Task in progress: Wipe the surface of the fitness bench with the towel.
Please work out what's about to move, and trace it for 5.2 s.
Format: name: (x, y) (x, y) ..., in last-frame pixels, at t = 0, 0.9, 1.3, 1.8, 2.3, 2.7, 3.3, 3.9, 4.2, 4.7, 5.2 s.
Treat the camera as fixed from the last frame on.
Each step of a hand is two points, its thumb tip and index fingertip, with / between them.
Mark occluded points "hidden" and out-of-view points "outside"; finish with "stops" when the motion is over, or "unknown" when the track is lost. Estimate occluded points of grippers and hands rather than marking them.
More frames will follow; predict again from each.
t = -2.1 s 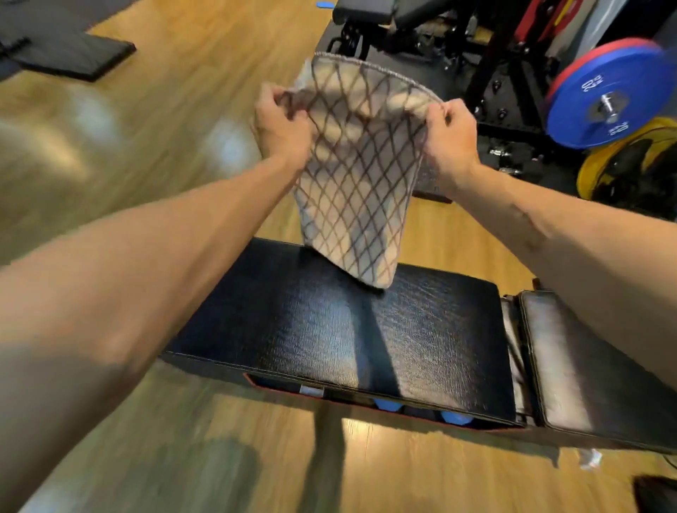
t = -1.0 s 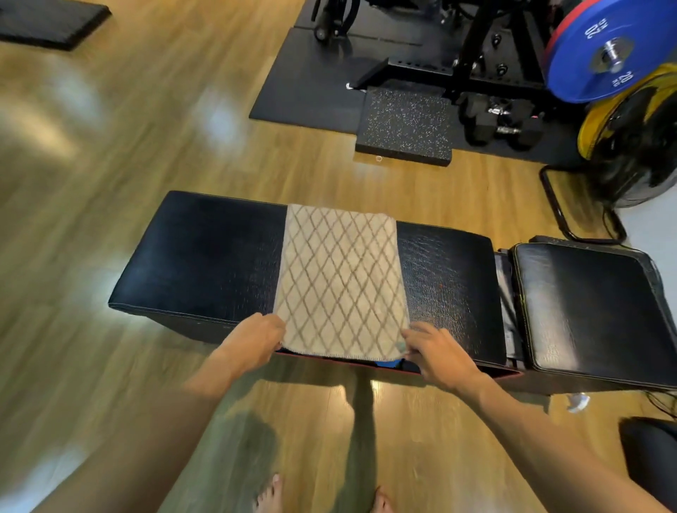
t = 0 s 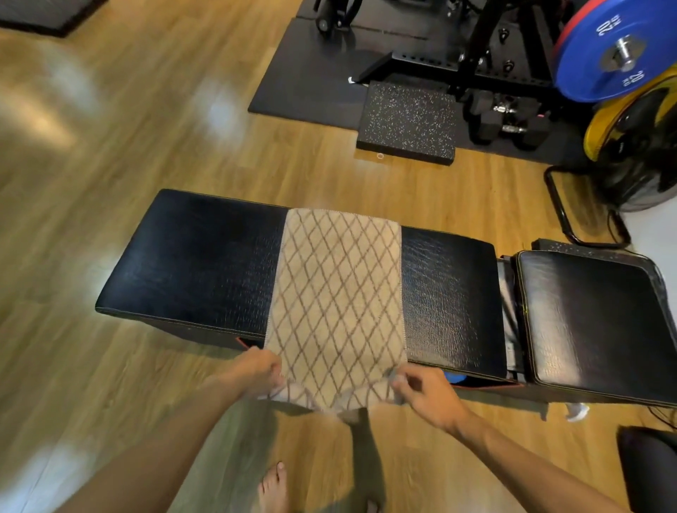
beige diamond-patterned towel: (338, 305) (342, 257) (345, 255) (343, 255) (342, 307) (349, 284) (349, 282) (313, 268) (304, 271) (294, 275) (213, 294)
left hand: (279, 379)/(274, 383) (288, 200)/(285, 207) (317, 258)/(302, 238) (290, 303)/(299, 293) (290, 348)/(291, 347) (290, 256)/(296, 253) (339, 286)/(337, 261) (269, 265)/(281, 278) (285, 283)/(282, 267) (210, 283)/(194, 272) (175, 305)/(166, 295)
right hand: (395, 382)/(397, 394) (398, 226)/(405, 214) (372, 258)/(380, 232) (406, 318)/(395, 303) (398, 371)/(392, 365) (409, 270)/(411, 264) (393, 293)/(401, 304) (279, 256)/(298, 255) (297, 259)/(316, 228) (262, 280)/(283, 250) (200, 309)/(203, 277)

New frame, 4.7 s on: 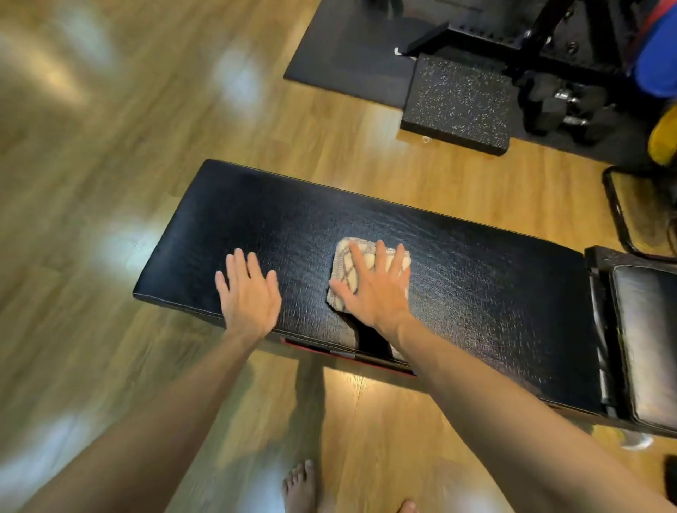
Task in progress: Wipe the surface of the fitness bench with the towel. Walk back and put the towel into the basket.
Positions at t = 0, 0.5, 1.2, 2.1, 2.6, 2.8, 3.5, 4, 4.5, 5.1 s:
beige diamond-patterned towel: (366, 275) (270, 290) (574, 345) (237, 258) (192, 265) (192, 266) (375, 212) (532, 280) (502, 327) (637, 131)
left hand: (268, 277)/(248, 262) (227, 300)/(215, 285) (450, 324)/(434, 313) (195, 295)/(202, 297) (178, 305)/(170, 293) (179, 311)/(173, 305) (356, 230)/(345, 232) (518, 300)/(505, 276) (487, 301)/(485, 293) outside/(563, 29)
right hand: (331, 279)/(353, 244) (256, 307)/(259, 268) (568, 348)/(581, 339) (206, 267)/(223, 242) (174, 283)/(182, 249) (176, 280)/(182, 249) (359, 218)/(371, 195) (513, 284)/(535, 269) (502, 316)/(506, 317) outside/(638, 86)

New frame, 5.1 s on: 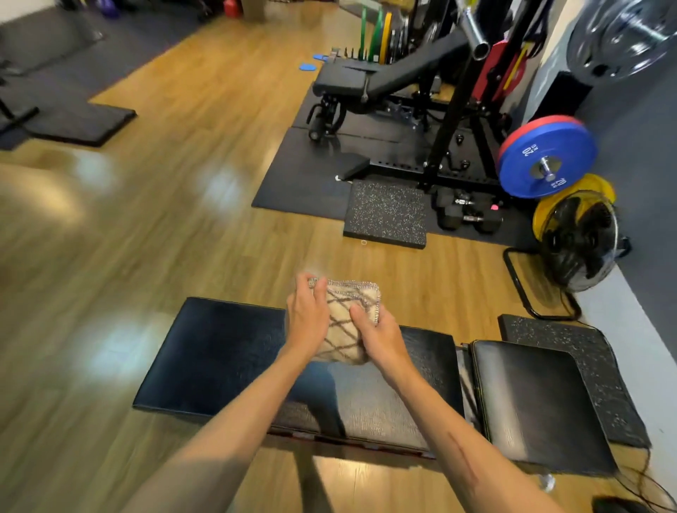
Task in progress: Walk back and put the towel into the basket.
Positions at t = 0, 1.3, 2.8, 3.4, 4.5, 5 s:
beige diamond-patterned towel: (345, 320) outside outside outside outside outside
left hand: (322, 276)/(319, 282) outside outside outside outside outside
right hand: (351, 303)/(349, 300) outside outside outside outside outside

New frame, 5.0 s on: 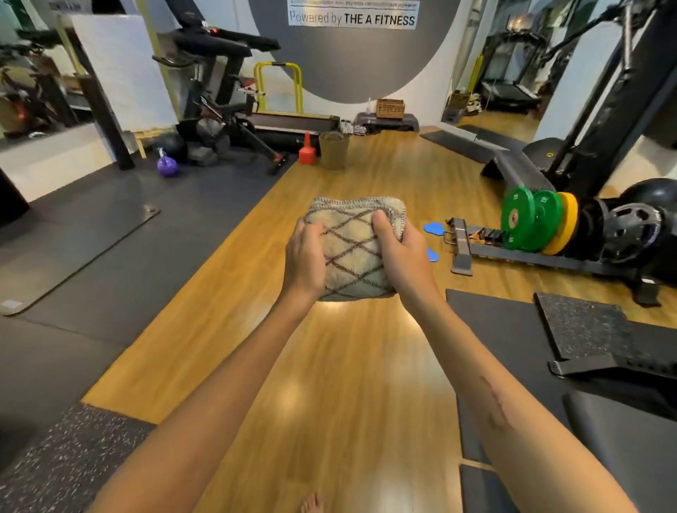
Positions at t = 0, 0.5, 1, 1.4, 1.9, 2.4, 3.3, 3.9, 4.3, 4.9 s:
beige diamond-patterned towel: (354, 249) (358, 157) (380, 119) (374, 96) (385, 86) (381, 80) (390, 65) (390, 62) (397, 64) (401, 63)
left hand: (318, 223)/(334, 229) (340, 141)/(347, 144) (366, 108)/(370, 109) (364, 85)/(368, 88) (376, 78)/(378, 83) (373, 74)/(374, 78) (386, 58)/(385, 63) (388, 56)/(387, 57) (395, 57)/(393, 59) (396, 60)/(398, 62)
right hand: (376, 211)/(367, 217) (371, 136)/(367, 142) (387, 101)/(383, 109) (382, 85)/(380, 92) (391, 76)/(389, 82) (384, 72)/(384, 76) (393, 59)/(392, 63) (393, 58)/(392, 61) (399, 61)/(399, 62) (404, 59)/(403, 62)

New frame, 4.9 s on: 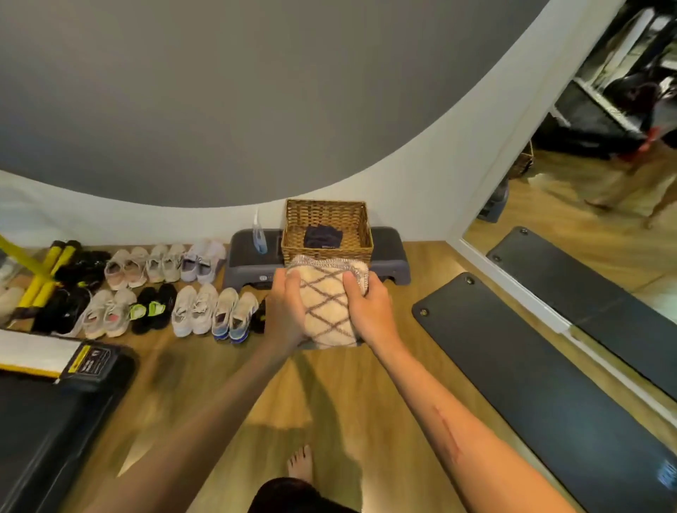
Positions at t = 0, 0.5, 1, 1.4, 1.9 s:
beige diamond-patterned towel: (327, 301) (355, 198) (354, 179) (348, 222) (347, 249)
left hand: (290, 274)/(300, 281) (335, 177)/(340, 186) (345, 175)/(344, 176) (344, 225)/(341, 221) (343, 249)/(344, 248)
right hand: (346, 270)/(345, 273) (368, 177)/(367, 189) (353, 174)/(372, 157) (350, 221)/(352, 211) (351, 254)/(351, 244)

